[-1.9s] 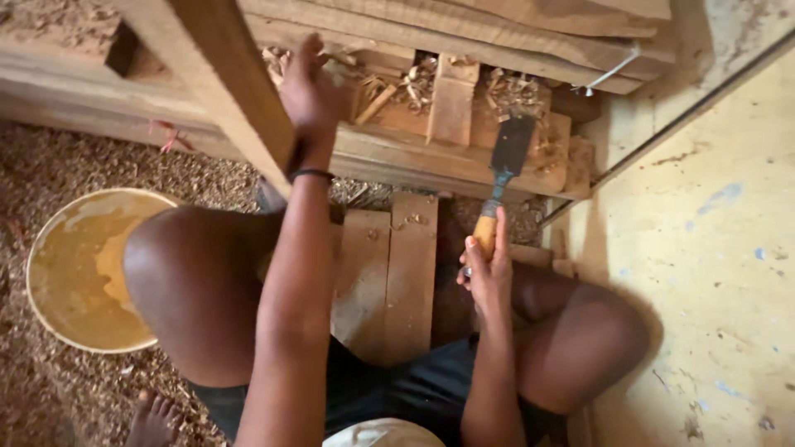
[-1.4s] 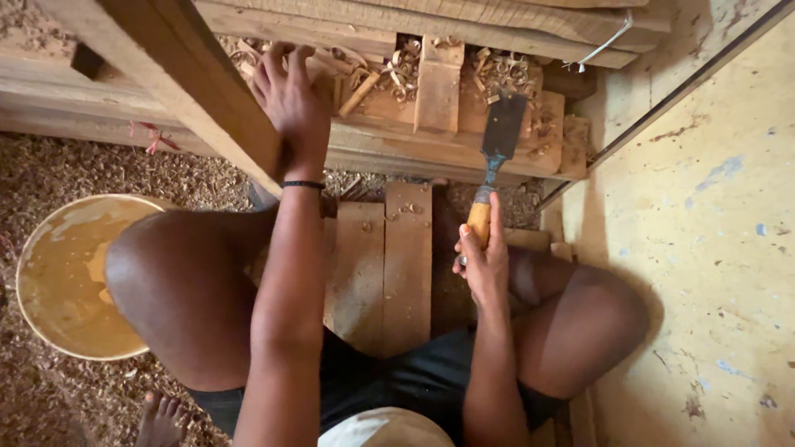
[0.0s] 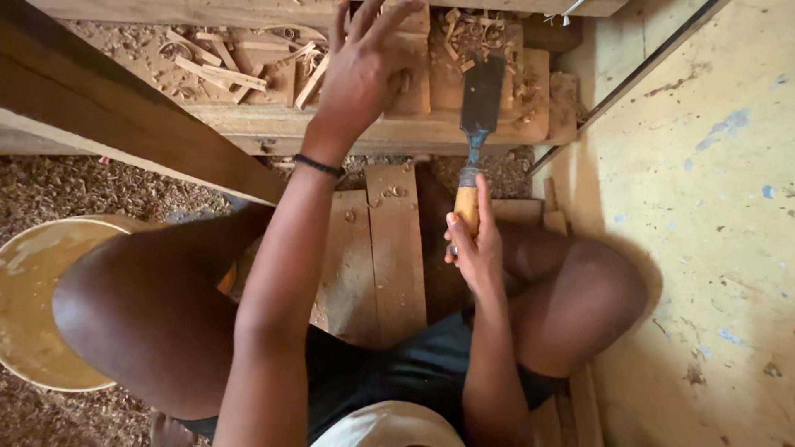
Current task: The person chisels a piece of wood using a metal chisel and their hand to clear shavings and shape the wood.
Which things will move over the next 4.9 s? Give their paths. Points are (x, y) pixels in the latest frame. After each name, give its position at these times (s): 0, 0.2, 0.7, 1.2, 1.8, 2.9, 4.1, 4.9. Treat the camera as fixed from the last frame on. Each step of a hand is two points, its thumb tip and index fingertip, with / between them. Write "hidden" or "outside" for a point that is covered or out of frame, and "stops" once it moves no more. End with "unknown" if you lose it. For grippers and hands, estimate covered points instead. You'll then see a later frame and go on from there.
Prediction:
wide metal chisel with wooden handle: (473, 156) (474, 158) (476, 157) (476, 157) (513, 173) (454, 212) (455, 226) (454, 201)
left hand: (403, 68)/(413, 74) (404, 67)/(417, 64) (420, 85)/(398, 34) (410, 84)/(398, 43) (489, 153)/(479, 83) (518, 213)/(483, 203) (523, 227)/(496, 217) (515, 196)/(484, 191)
right hand: (450, 218)/(481, 176) (449, 220)/(481, 178) (453, 219)/(486, 178) (451, 219)/(485, 178) (530, 238)/(536, 197) (475, 287)/(483, 240) (477, 294)/(482, 256) (482, 275)/(484, 234)

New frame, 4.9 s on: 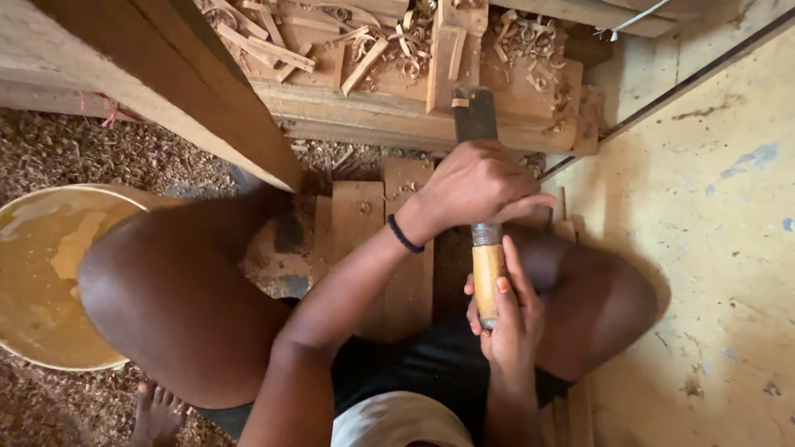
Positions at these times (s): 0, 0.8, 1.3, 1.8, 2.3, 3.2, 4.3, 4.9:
wide metal chisel with wooden handle: (482, 204) (480, 202) (480, 199) (473, 196) (474, 169) (551, 184) (529, 191) (529, 195)
left hand: (549, 206)/(515, 197) (545, 198)/(511, 192) (542, 188)/(506, 187) (533, 183)/(507, 172) (531, 150)/(541, 124) (461, 78)/(448, 48) (437, 71)/(436, 50) (463, 95)/(441, 63)
right hand: (503, 279)/(504, 238) (505, 275)/(502, 237) (503, 273)/(502, 235) (485, 267)/(492, 229) (478, 233)/(491, 195) (553, 245)/(565, 212) (523, 249)/(542, 223) (534, 257)/(547, 229)

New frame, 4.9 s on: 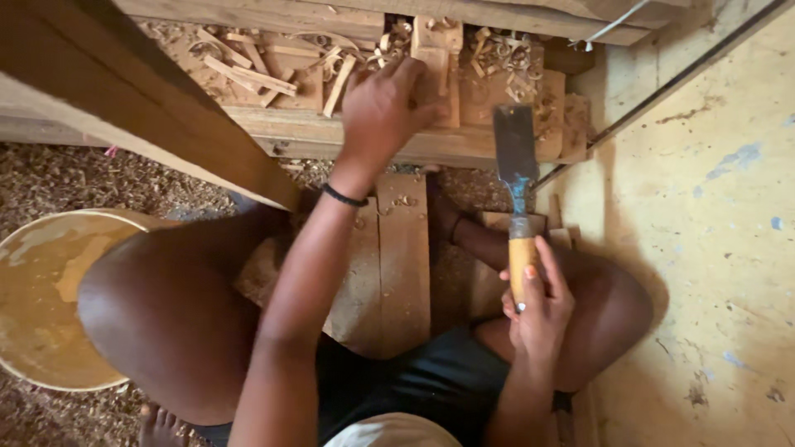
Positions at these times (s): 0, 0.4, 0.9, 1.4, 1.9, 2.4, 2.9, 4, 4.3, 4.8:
wide metal chisel with wooden handle: (519, 205) (488, 216) (478, 211) (479, 208) (473, 211) (470, 168) (531, 155) (506, 240) (517, 240) (523, 237)
left hand: (447, 111)/(424, 80) (538, 208)/(542, 141) (540, 210)/(508, 200) (540, 207)/(499, 194) (537, 192)/(502, 186) (535, 129)/(514, 126) (481, 132)/(477, 117) (440, 96)/(424, 65) (442, 95)/(427, 58) (447, 102)/(426, 61)
right hand: (527, 267)/(540, 238) (510, 287)/(516, 252) (500, 284)/(502, 246) (506, 278)/(505, 244) (487, 281)/(494, 242) (481, 223)/(486, 187) (538, 231)/(546, 194) (511, 299)/(521, 269) (522, 305)/(534, 273) (528, 306)/(540, 273)

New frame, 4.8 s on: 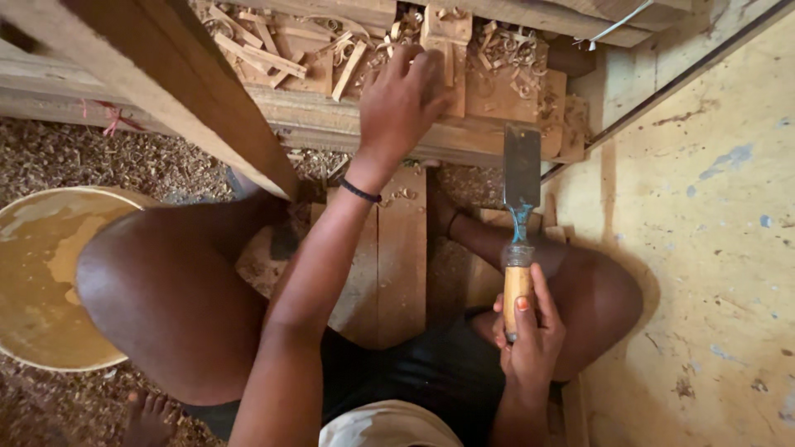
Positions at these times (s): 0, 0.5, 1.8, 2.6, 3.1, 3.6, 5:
wide metal chisel with wooden handle: (519, 232) (521, 228) (478, 202) (463, 159) (498, 174) (498, 196) (481, 208)
left hand: (450, 96)/(433, 54) (449, 89)/(425, 53) (528, 198)/(510, 182) (512, 142)/(504, 132) (497, 156)/(495, 141) (451, 112)/(438, 67) (541, 214)/(510, 196)
right hand: (522, 299)/(534, 268) (522, 299)/(535, 265) (502, 269)/(498, 237) (468, 228)/(465, 198) (514, 231)/(508, 203) (496, 252)/(512, 224) (506, 276)/(507, 241)

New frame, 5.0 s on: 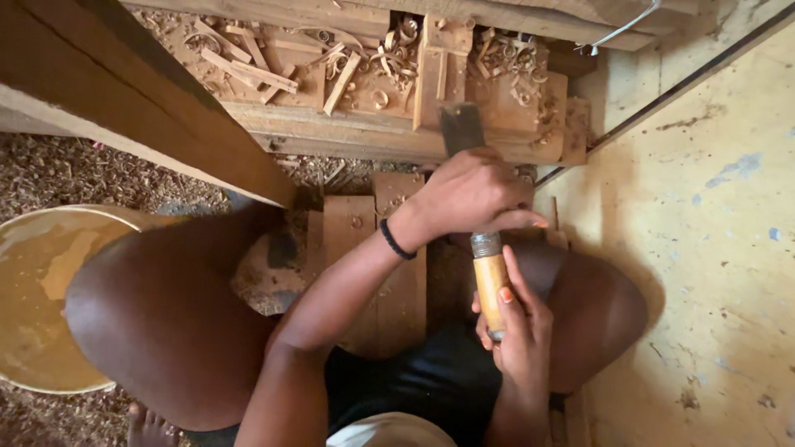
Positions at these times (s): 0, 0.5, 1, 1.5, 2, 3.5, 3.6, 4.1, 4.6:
wide metal chisel with wooden handle: (481, 220) (479, 214) (472, 213) (465, 164) (507, 217) (464, 171) (464, 170) (501, 192) (475, 197)
left hand: (542, 228)/(510, 208) (540, 210)/(504, 203) (530, 205)/(498, 191) (525, 150)/(514, 135) (574, 224)/(534, 207) (527, 151)/(502, 153) (527, 156)/(505, 152) (457, 116)/(437, 98) (451, 112)/(443, 81)
right hand: (507, 289)/(508, 251) (507, 285)/(505, 247) (490, 287)/(496, 245) (473, 226)/(484, 190) (530, 283)/(528, 245) (475, 234)/(475, 198) (471, 233)/(471, 197) (501, 255)/(510, 223) (474, 256)/(465, 237)

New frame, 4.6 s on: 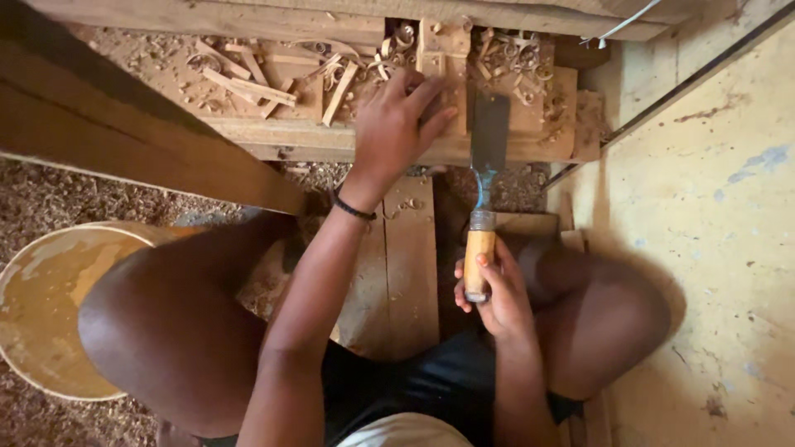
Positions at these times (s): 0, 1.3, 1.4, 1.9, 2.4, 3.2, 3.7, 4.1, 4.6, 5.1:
wide metal chisel with wooden handle: (483, 199) (483, 227) (485, 223) (480, 221) (483, 224) (473, 216) (474, 174) (513, 176) (516, 215) (513, 220)
left hand: (454, 114)/(445, 83) (549, 229)/(515, 209) (550, 226)/(519, 205) (544, 222)/(507, 203) (547, 224)/(510, 208) (544, 198)/(507, 187) (549, 150)/(514, 142) (520, 171)/(506, 142) (449, 113)/(434, 85) (449, 104)/(414, 60)
right hand: (483, 258)/(475, 239) (511, 294)/(506, 249) (514, 291)/(508, 246) (513, 287)/(506, 245) (517, 291)/(505, 247) (499, 277)/(498, 236) (493, 230)/(497, 192) (529, 232)/(532, 193) (526, 273)/(534, 235) (525, 291)/(532, 246)

